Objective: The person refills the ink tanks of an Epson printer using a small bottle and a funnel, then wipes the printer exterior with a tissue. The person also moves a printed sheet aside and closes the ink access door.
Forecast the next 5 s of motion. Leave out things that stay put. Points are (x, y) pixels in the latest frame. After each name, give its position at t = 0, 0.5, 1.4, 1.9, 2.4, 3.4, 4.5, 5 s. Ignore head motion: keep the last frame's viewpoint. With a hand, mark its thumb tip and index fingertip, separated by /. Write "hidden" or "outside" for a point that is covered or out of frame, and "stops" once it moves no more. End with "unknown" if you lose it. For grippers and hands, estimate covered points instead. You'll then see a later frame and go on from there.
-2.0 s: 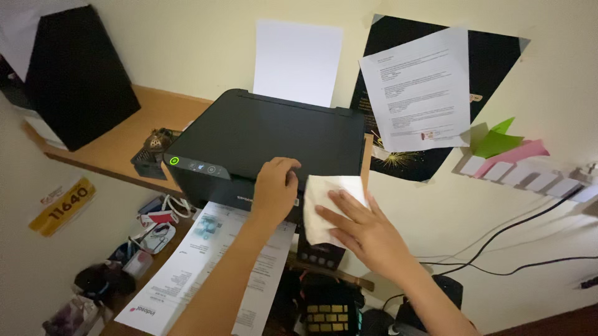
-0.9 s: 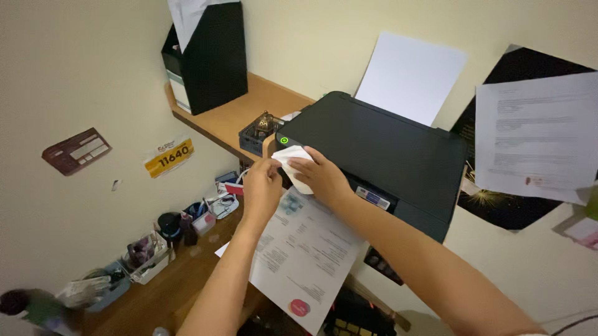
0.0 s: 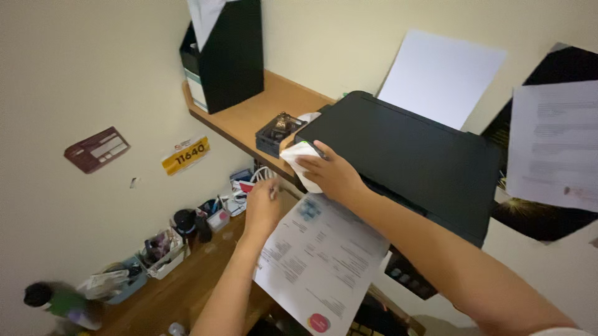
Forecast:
white tissue: (302, 163) (368, 199) (446, 212) (457, 166) (440, 216) (461, 185) (283, 159) (297, 154)
left hand: (274, 193)/(278, 185) (333, 181)/(339, 171) (461, 198)/(464, 192) (462, 198)/(463, 187) (460, 195)/(462, 188) (458, 188)/(461, 180) (272, 176)/(275, 163) (259, 187)/(260, 179)
right hand: (317, 181)/(306, 170) (396, 219)/(401, 224) (445, 232)/(450, 211) (460, 166)/(442, 169) (445, 233)/(447, 212) (465, 203)/(471, 184) (303, 162)/(283, 158) (295, 188)/(302, 182)

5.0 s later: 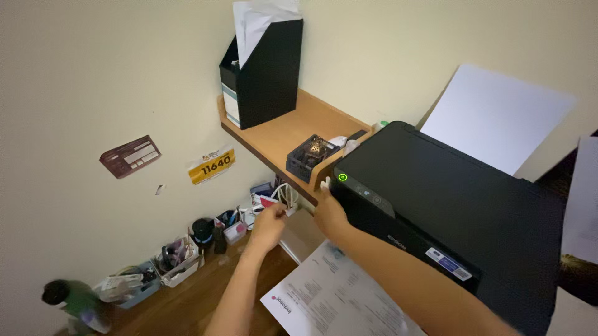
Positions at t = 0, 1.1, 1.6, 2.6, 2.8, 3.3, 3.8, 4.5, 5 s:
white tissue: (325, 184) (324, 188) (430, 206) (449, 235) (457, 235) (483, 236) stops
printed sheet with pink logo: (335, 299) (335, 299) (335, 299) (335, 299) (335, 299) (335, 299) (328, 330) (319, 331) (290, 280)
left hand: (284, 217)/(285, 208) (319, 181)/(313, 169) (450, 200)/(445, 198) (459, 222)/(449, 203) (434, 211)/(427, 200) (302, 231)/(299, 231) (252, 281)/(255, 304) (256, 296)/(264, 299) (193, 288)/(238, 273)
right hand: (321, 222)/(328, 215) (332, 188)/(323, 181) (505, 197)/(472, 202) (503, 240)/(507, 228) (527, 238)/(530, 225) (388, 275)/(372, 261) (303, 272)/(294, 264) (290, 274)/(284, 266) (290, 217)/(286, 211)

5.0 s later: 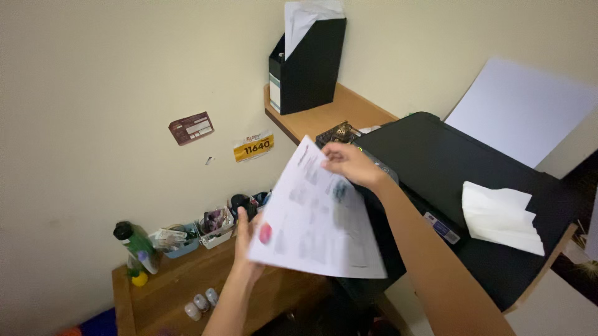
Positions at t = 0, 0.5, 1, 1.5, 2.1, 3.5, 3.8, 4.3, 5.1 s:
printed sheet with pink logo: (316, 215) (282, 143) (263, 156) (284, 143) (278, 121) (295, 126) (302, 124) (311, 124) (314, 124)
left hand: (241, 209)/(274, 209) (241, 169)/(252, 170) (210, 142)/(225, 142) (223, 164)/(243, 166) (248, 147)/(247, 142) (275, 139)/(278, 136) (282, 137)/(284, 135) (291, 139)/(288, 137) (286, 142)/(285, 139)
right hand: (321, 165)/(319, 161) (335, 103)/(328, 100) (307, 136)/(300, 124) (321, 138)/(316, 129) (308, 127)/(307, 123) (297, 145)/(293, 145) (298, 150)/(297, 146) (299, 154)/(300, 150) (305, 153)/(301, 155)

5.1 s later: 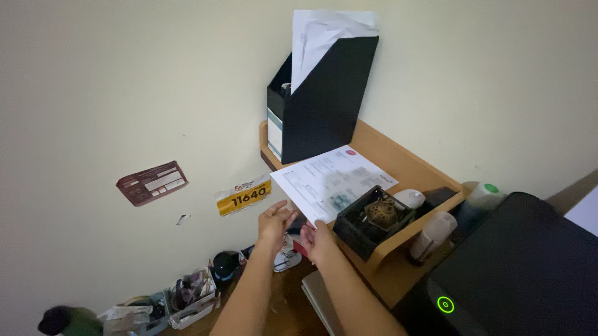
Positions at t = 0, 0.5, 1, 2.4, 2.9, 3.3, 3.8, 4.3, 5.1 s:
left hand: (289, 211)/(288, 202) (287, 215)/(291, 208) (317, 244)/(331, 240) outside outside outside outside outside outside
right hand: (316, 220)/(309, 222) (317, 220)/(305, 229) (383, 204)/(375, 206) outside outside outside outside outside outside

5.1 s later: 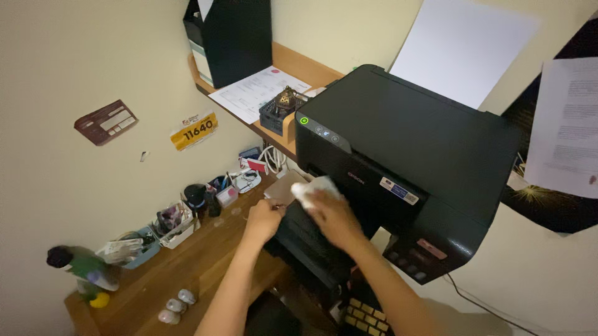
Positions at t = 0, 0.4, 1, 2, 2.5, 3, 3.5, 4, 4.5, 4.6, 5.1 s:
white tissue: (316, 193) (311, 212) (329, 238) (333, 216) (315, 292) (344, 278) (355, 267) (332, 262) (356, 247) (351, 263) (334, 270)
black printer output tray: (318, 238) (321, 229) (323, 223) (311, 241) (313, 226) (313, 232) (312, 234) (308, 230) (309, 232) (310, 232) (317, 220)
left hand: (284, 208)/(281, 203) (287, 208)/(285, 204) (288, 207)/(285, 204) (254, 224)/(262, 220) (255, 241)/(268, 239) (280, 227)/(276, 234) (287, 231)/(273, 239) (288, 231)/(271, 243) (286, 260)/(256, 236) (288, 259)/(255, 234) (302, 247)/(269, 224)
right hand: (313, 210)/(308, 195) (308, 239)/(302, 219) (322, 262)/(319, 240) (349, 212)/(340, 197) (290, 272)/(289, 256) (322, 254)/(314, 248) (338, 237)/(329, 235) (323, 233)/(314, 233) (349, 212)/(339, 205) (338, 230)/(330, 215) (329, 239)/(326, 232)

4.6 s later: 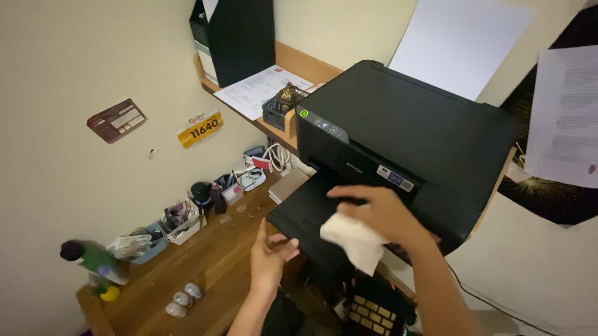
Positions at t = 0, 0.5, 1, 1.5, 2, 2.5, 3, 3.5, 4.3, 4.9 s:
white tissue: (354, 240) (338, 249) (340, 267) (342, 258) (350, 255) (349, 243) (352, 237) (349, 225) (337, 215) (308, 177)
black printer output tray: (315, 215) (321, 203) (334, 203) (335, 204) (343, 197) (348, 193) (351, 188) (350, 179) (341, 167) hidden
left hand: (294, 240)/(262, 219) (307, 230)/(275, 209) (314, 221)/(287, 199) (315, 211)/(294, 201) (325, 205)/(307, 181) (334, 198)/(307, 178) (339, 188)/(315, 172) (346, 181)/(315, 166) (315, 175)/(301, 151) (292, 139)/(294, 101)
right hand: (341, 209)/(333, 196) (333, 220)/(330, 215) (331, 239)/(332, 230) (336, 241)/(344, 222) (352, 229)/(362, 221) (360, 219)/(376, 220) (364, 210)/(376, 211) (369, 199)/(378, 199) (348, 190)/(355, 178) (308, 147)/(312, 111)

